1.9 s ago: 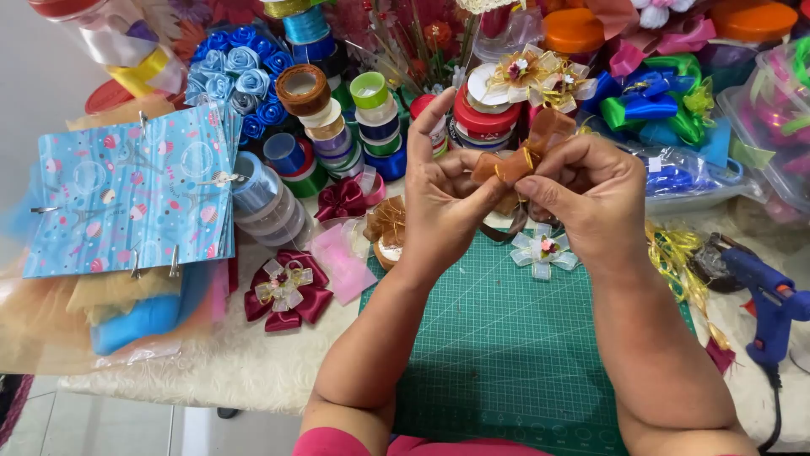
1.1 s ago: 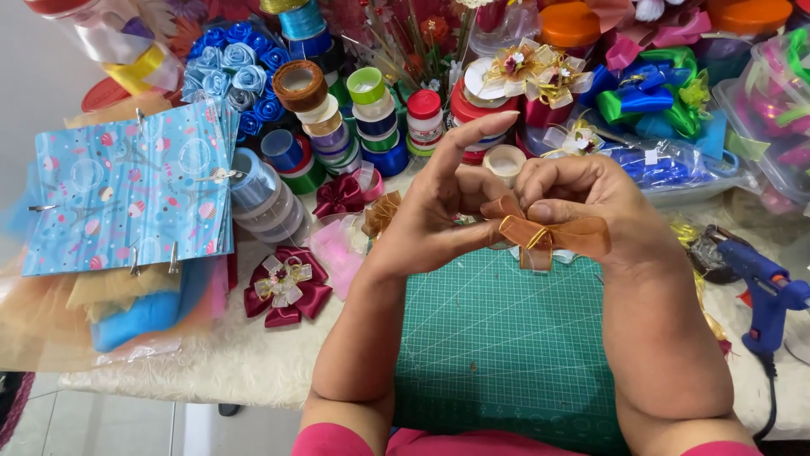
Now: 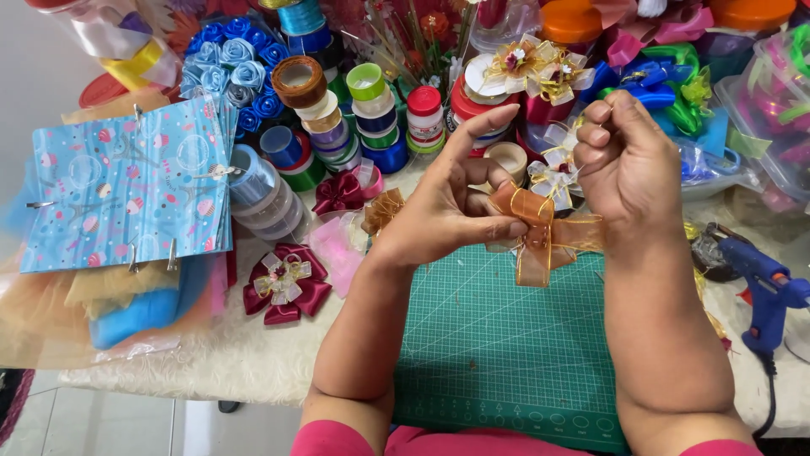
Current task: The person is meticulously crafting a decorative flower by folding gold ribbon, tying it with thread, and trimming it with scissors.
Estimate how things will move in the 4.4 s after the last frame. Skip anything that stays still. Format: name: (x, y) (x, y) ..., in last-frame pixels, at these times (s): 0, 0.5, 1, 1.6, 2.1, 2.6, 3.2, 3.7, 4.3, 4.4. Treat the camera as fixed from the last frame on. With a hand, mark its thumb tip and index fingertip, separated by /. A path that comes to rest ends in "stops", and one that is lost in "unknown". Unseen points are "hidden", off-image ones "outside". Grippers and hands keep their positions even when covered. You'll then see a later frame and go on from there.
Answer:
gold ribbon flower: (539, 233) (537, 236) (537, 246) (526, 213) (522, 160) (521, 176) (519, 186) (520, 178) stops
needle with white thread: (595, 111) (650, 95) (706, 79) hidden hidden hidden hidden hidden hidden hidden
left hand: (521, 230)/(509, 110) (520, 235)/(517, 115) (518, 244)/(521, 123) (514, 214)/(489, 103) (516, 175)/(472, 92) (502, 182)/(464, 87) (497, 190)/(474, 97) (504, 178)/(470, 95) stops
right hand: (619, 95)/(612, 101) (669, 77)/(662, 92) (692, 74)/(690, 80) (583, 183)/(541, 156) (538, 160)/(540, 151) (520, 243)/(495, 192) (560, 149)/(555, 150) (607, 144)/(537, 145) (531, 180)/(523, 165) (570, 161)/(527, 165)

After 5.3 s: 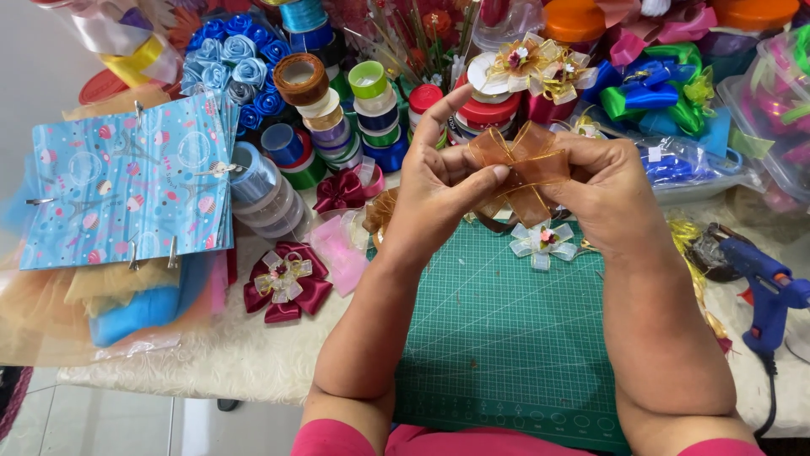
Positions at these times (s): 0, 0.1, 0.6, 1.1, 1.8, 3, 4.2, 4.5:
gold ribbon flower: (519, 171) (519, 171) (519, 172) (524, 178) (516, 170) (506, 156) (507, 149) (508, 149)
needle with white thread: hidden hidden hidden hidden hidden (643, 245) (509, 165) (510, 165)
left hand: (504, 170)/(467, 89) (503, 168)/(468, 89) (506, 172)/(471, 92) (509, 177)/(476, 97) (505, 168)/(462, 90) (499, 156)/(456, 84) stops
right hand: (525, 170)/(517, 163) (527, 169)/(516, 162) (527, 172)/(519, 164) (522, 176)/(518, 163) (573, 149)/(566, 105) (765, 281)/(753, 270) (524, 166)/(518, 156) (524, 166)/(518, 155)

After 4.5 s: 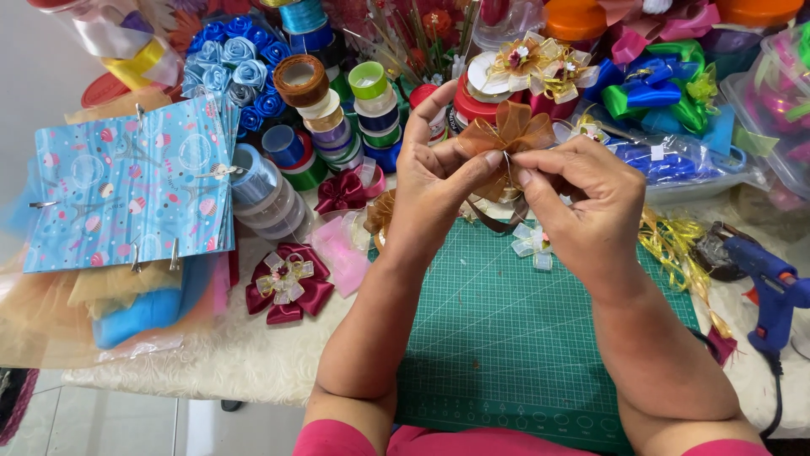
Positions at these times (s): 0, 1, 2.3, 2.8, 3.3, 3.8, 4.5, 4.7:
needle with white thread: (509, 166) (501, 171) (672, 187) (526, 165) (512, 164) stops
left hand: (496, 155)/(458, 85) (489, 161)/(470, 96) (505, 153)/(449, 86) (501, 153)/(431, 82) (497, 157)/(436, 85) (499, 156)/(441, 87) (499, 162)/(465, 95) (507, 162)/(455, 90)
right hand: (523, 166)/(517, 156) (512, 166)/(515, 162) (672, 180)/(685, 181) (538, 163)/(540, 170) (524, 161)/(520, 156) (524, 159)/(520, 154) (513, 168)/(522, 169) (516, 162)/(532, 160)

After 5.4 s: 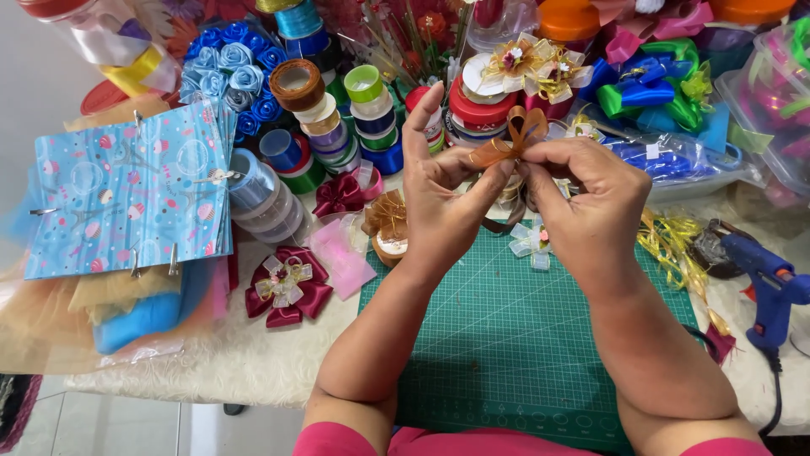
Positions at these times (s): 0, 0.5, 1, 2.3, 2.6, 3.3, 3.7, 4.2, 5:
gold ribbon flower: (511, 144) (506, 144) (519, 160) (513, 279) (538, 267) (532, 266) (485, 315) stops
black-handled scissors: hidden hidden hidden (644, 317) (644, 317) (661, 325) (649, 328) (561, 349) (535, 345)
needle with white thread: (520, 161) (516, 163) (592, 140) (654, 187) (572, 199) (547, 216) (499, 267) (495, 269) (491, 290)
left hand: (510, 163)/(439, 90) (508, 163)/(441, 91) (512, 172)/(455, 89) (512, 280)/(551, 259) (536, 260)/(578, 227) (532, 256)/(565, 209) (482, 309)/(507, 259) (476, 312)/(506, 261) (489, 263)/(504, 300)
right hand: (523, 157)/(525, 156) (522, 165)/(523, 159) (601, 137)/(596, 147) (721, 110)/(711, 120) (598, 148)/(606, 129) (693, 357)/(699, 340) (678, 367)/(689, 349) (584, 407)/(599, 383) (566, 397)/(581, 378)

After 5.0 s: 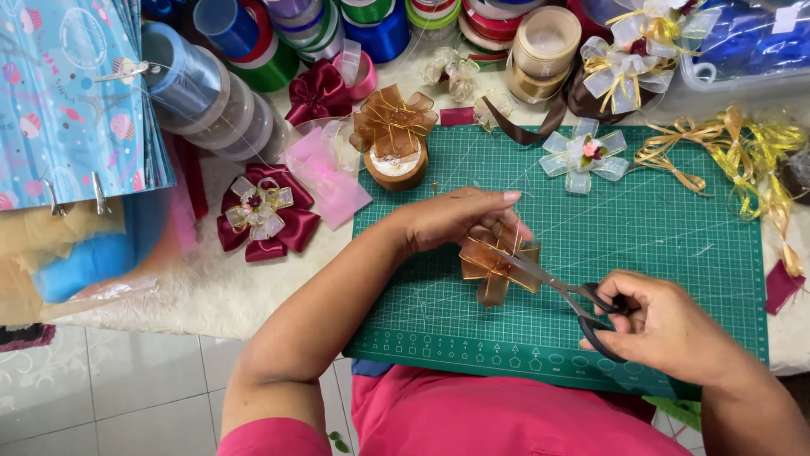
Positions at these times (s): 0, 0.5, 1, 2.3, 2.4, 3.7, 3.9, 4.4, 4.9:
gold ribbon flower: (500, 260) (499, 261) (501, 265) (495, 261) (495, 261) (495, 252) (505, 253) (526, 301) (492, 287)
black-handled scissors: (562, 288) (558, 286) (556, 285) (550, 289) (551, 289) (662, 256) (709, 239) (724, 249) (724, 249)
needle with white thread: (518, 228) (516, 239) (523, 232) (520, 223) (521, 223) (514, 223) (521, 225) (559, 269) (574, 254)
left hand: (519, 195)/(531, 238) (538, 214)/(524, 245) (533, 242)/(523, 247) (527, 238)/(511, 241) (527, 239)/(511, 242) (519, 224)/(503, 230) (529, 228)/(511, 233) (561, 281)/(548, 284) (502, 268)/(487, 272)
right hand: (589, 341)/(610, 322) (582, 336)/(607, 318) (583, 334)/(605, 318) (582, 333)/(600, 330) (583, 333)/(599, 331) (673, 293)/(684, 285) (724, 278)/(755, 266) (549, 278)/(523, 205) (621, 261)/(600, 249)

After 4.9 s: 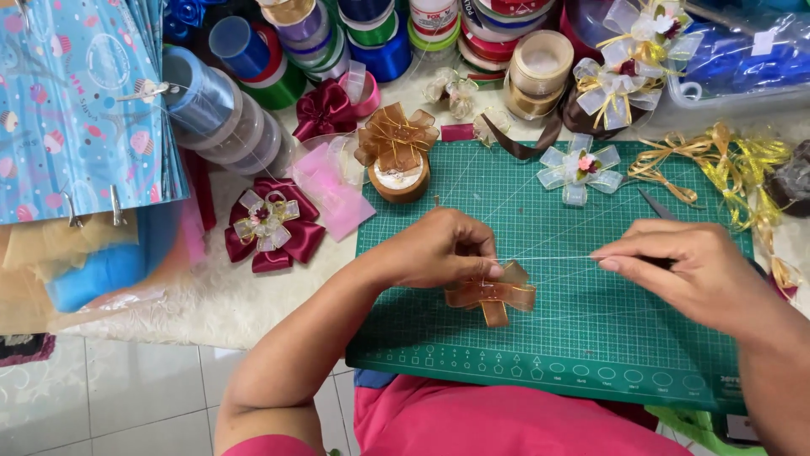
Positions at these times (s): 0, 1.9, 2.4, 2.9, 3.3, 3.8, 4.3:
gold ribbon flower: (491, 290) (410, 123) (421, 100) (491, 204) stops
layered gold ribbon flower: (396, 138) (414, 132) (423, 123) (491, 215) (490, 231) stops
needle with white thread: (570, 258) hidden hidden hidden (722, 158) (767, 163) (705, 182)
left hand: (501, 272)/(486, 277) (415, 123)/(387, 115) (416, 117)/(414, 90) (510, 206)/(492, 125) (764, 201)/(708, 172) (529, 143)/(505, 173) (707, 231)/(716, 181)

